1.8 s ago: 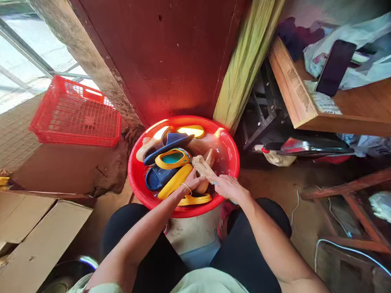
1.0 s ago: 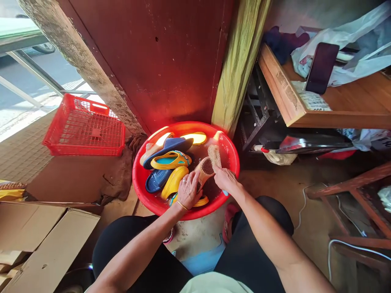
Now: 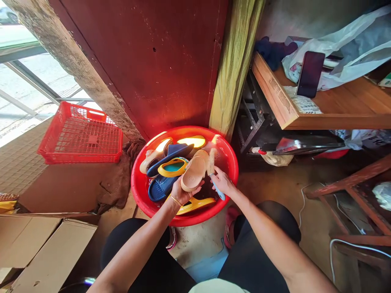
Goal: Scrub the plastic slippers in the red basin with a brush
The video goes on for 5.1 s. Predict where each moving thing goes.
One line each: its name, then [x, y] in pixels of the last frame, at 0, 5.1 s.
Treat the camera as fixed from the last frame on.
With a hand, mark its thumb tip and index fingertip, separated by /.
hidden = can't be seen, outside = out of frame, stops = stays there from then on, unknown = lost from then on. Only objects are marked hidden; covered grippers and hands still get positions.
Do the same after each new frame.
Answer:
scrub brush with blue handle: [212, 164] [206, 179]
right hand: [212, 178]/[210, 169] [213, 197]/[208, 186]

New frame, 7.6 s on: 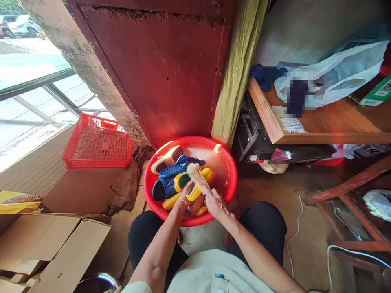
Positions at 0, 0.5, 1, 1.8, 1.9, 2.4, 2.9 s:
scrub brush with blue handle: [198, 178] [215, 170] [215, 170] [216, 170] [216, 170] [216, 170] [215, 176]
right hand: [208, 199]/[204, 187] [217, 185]/[217, 174] [217, 185]/[217, 175] [217, 185]/[216, 175] [217, 185]/[216, 175] [217, 185]/[217, 175] [215, 188]/[214, 182]

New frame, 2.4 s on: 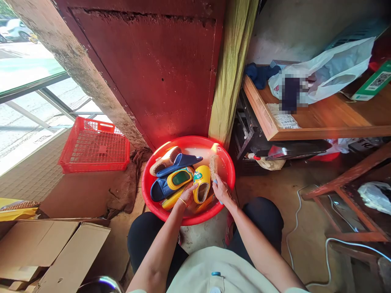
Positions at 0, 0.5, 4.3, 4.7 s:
scrub brush with blue handle: [214, 168] [213, 175] [199, 183] [213, 172]
right hand: [215, 183]/[215, 174] [214, 186]/[213, 180] [207, 194]/[203, 184] [216, 182]/[213, 175]

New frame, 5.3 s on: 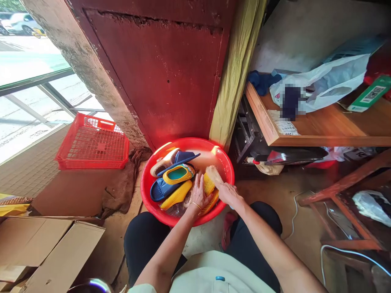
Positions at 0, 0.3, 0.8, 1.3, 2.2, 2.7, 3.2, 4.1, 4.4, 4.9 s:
scrub brush with blue handle: [214, 177] [217, 175] [211, 178] [213, 173] [211, 175] [210, 177] [211, 183] [211, 194] [203, 179] [209, 184]
yellow clog with teal insole: [179, 173] [179, 173] [179, 173] [181, 171] [200, 175] [202, 177] [203, 177] [205, 179] [205, 180] [208, 181]
left hand: [211, 194]/[203, 176] [208, 194]/[204, 177] [211, 195]/[210, 188] [184, 179]/[184, 178] [206, 184]/[208, 180] [207, 184]/[207, 177] [207, 180]/[206, 179] [201, 184]/[199, 177] [202, 188]/[201, 181] [206, 190]/[204, 180]
right hand: [221, 193]/[214, 188] [222, 191]/[217, 184] [216, 191]/[212, 185] [216, 187]/[214, 180] [214, 187]/[210, 181] [211, 187]/[209, 180] unknown

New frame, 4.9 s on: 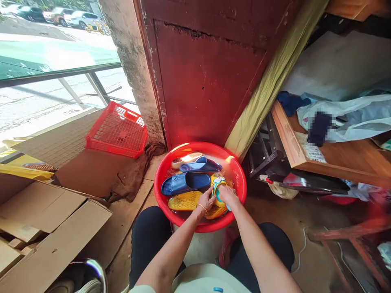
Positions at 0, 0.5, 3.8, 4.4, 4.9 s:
scrub brush with blue handle: [221, 191] hidden [215, 200] [218, 195] [222, 189]
yellow clog with teal insole: [219, 188] [221, 189] [212, 182] [217, 174] [217, 174]
yellow plastic clog: [185, 201] [185, 201] [185, 201] [185, 203] [199, 197]
left hand: [216, 197]/[214, 186] [219, 190]/[214, 182] [203, 178]/[205, 183] [208, 196]/[206, 192] [198, 208]/[202, 192]

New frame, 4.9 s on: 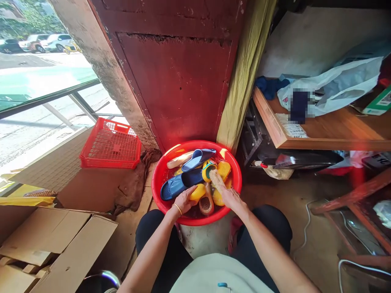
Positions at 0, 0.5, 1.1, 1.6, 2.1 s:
scrub brush with blue handle: [218, 181] [210, 183] [205, 176] [211, 199] [206, 178]
yellow plastic clog: [195, 194] [192, 186] [200, 189] [199, 187] [203, 190]
left hand: [196, 204]/[198, 189] [193, 185]/[191, 178] [196, 180]/[198, 179] [189, 177]/[199, 178] [199, 182]/[197, 173]
right hand: [223, 195]/[219, 185] [216, 192]/[212, 186] [212, 191]/[207, 182] [216, 215]/[212, 204] [213, 194]/[209, 184]

